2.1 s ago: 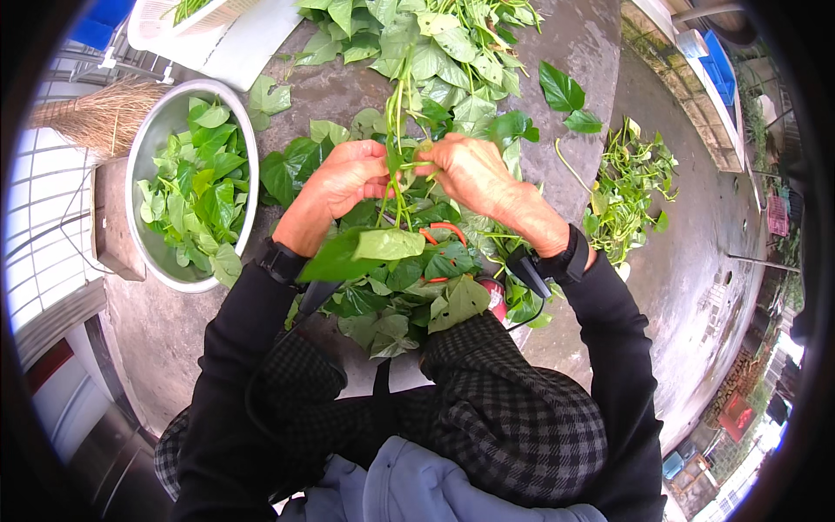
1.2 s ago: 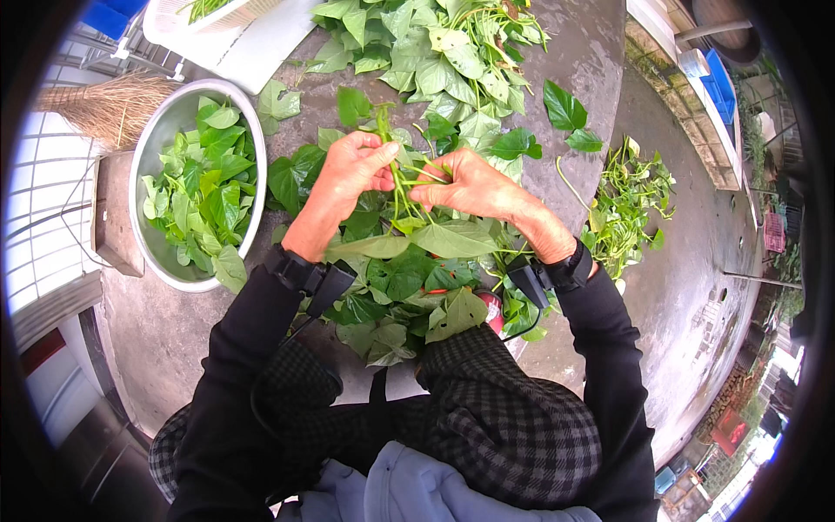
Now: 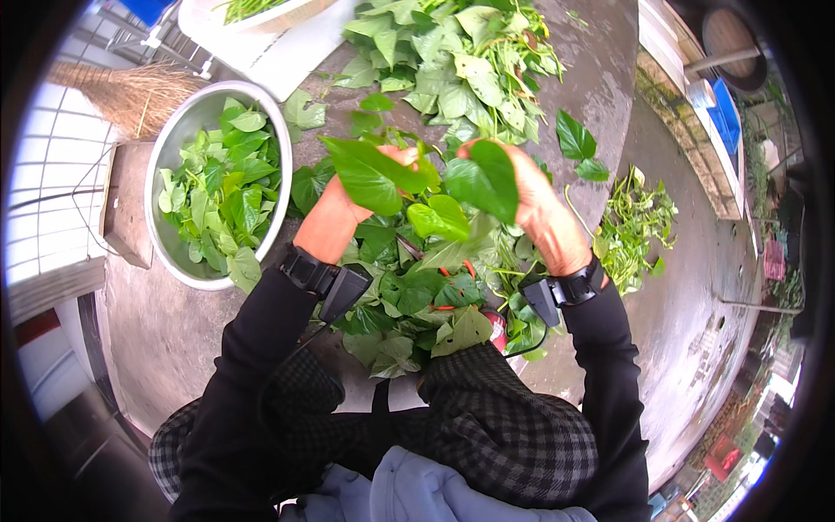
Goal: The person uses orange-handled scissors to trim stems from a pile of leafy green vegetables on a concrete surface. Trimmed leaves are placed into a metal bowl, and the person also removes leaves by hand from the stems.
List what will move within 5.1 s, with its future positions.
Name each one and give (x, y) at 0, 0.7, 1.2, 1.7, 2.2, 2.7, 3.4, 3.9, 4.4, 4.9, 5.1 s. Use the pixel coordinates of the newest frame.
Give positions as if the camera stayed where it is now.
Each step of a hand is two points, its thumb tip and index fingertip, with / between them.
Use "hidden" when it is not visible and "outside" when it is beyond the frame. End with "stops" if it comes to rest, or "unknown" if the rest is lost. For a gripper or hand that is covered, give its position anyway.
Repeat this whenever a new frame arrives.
leafy sweet potato vine: (420, 176) (356, 129) (331, 93) (296, 93) (267, 88) (464, 175) hidden hidden hidden hidden hidden
long branching sweet potato vine: hidden hidden hidden hidden hidden hidden hidden (481, 88) (386, 153) (405, 133) (407, 125)
left hand: (404, 152)/(407, 153) (350, 115)/(356, 115) (317, 86)/(313, 83) (290, 86)/(284, 82) (300, 107)/(289, 86) (465, 191)/(465, 181) (468, 196)/(472, 192) (445, 188)/(449, 185) (381, 144)/(379, 127) (394, 115)/(395, 104) (401, 103)/(405, 98)
right hand: (478, 138)/(463, 147) (375, 138)/(392, 138) (392, 92)/(394, 100) (338, 119)/(334, 131) (311, 88)/(310, 99) (476, 207)/(476, 208) (518, 282)/(530, 258) (483, 121)/(491, 120) (425, 224)/(430, 221) (476, 127)/(477, 130) (463, 56)/(459, 65)

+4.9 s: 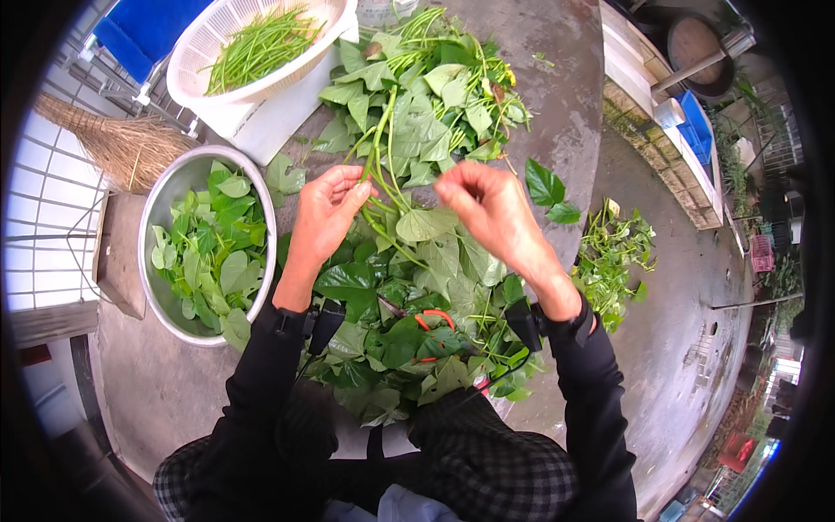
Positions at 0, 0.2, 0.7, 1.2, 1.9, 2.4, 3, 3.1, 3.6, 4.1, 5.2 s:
long branching sweet potato vine: (378, 202) (378, 198) (362, 234) (360, 254) (372, 251) (368, 262) (371, 274) (373, 273) (389, 272) (377, 275) (394, 276)
left hand: (367, 187)/(368, 175) (371, 179)/(375, 172) (350, 199)/(357, 201) (365, 213)/(366, 216) (384, 225)/(386, 222) (371, 223)/(385, 227) (374, 232)/(384, 239) (377, 227)/(390, 229) (388, 225)/(399, 228) (378, 225)/(396, 218) (396, 230)/(395, 237)
right hand: (441, 197)/(443, 198) (426, 130)/(423, 138) (416, 154)/(413, 161) (519, 251)/(520, 249) (423, 203)/(425, 213) (405, 189)/(396, 185) (519, 187)/(512, 187) (540, 191)/(538, 190) (410, 230)/(415, 235) (406, 253)/(400, 256) (420, 255)/(426, 253)

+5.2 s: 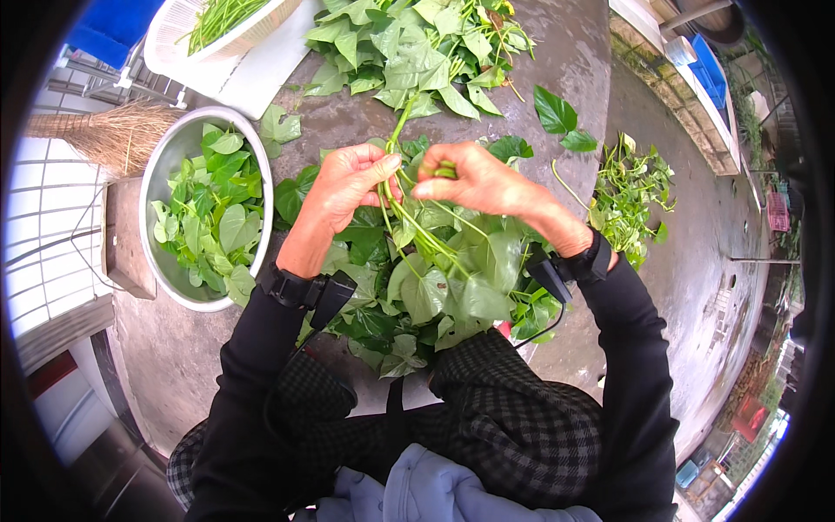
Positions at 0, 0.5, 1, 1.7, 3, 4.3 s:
long branching sweet potato vine: (398, 209) (384, 214) (403, 189) (398, 189) (387, 192) (324, 129)
left hand: (396, 158)/(396, 167) (385, 159)/(381, 171) (381, 163)/(391, 152) (407, 185)/(400, 167) (394, 164)/(391, 170) (312, 122)/(315, 111)
right hand: (424, 183)/(431, 181) (440, 178)/(432, 172) (422, 177)/(422, 168) (415, 166)/(429, 165) (464, 154)/(450, 142) (418, 95)/(413, 103)

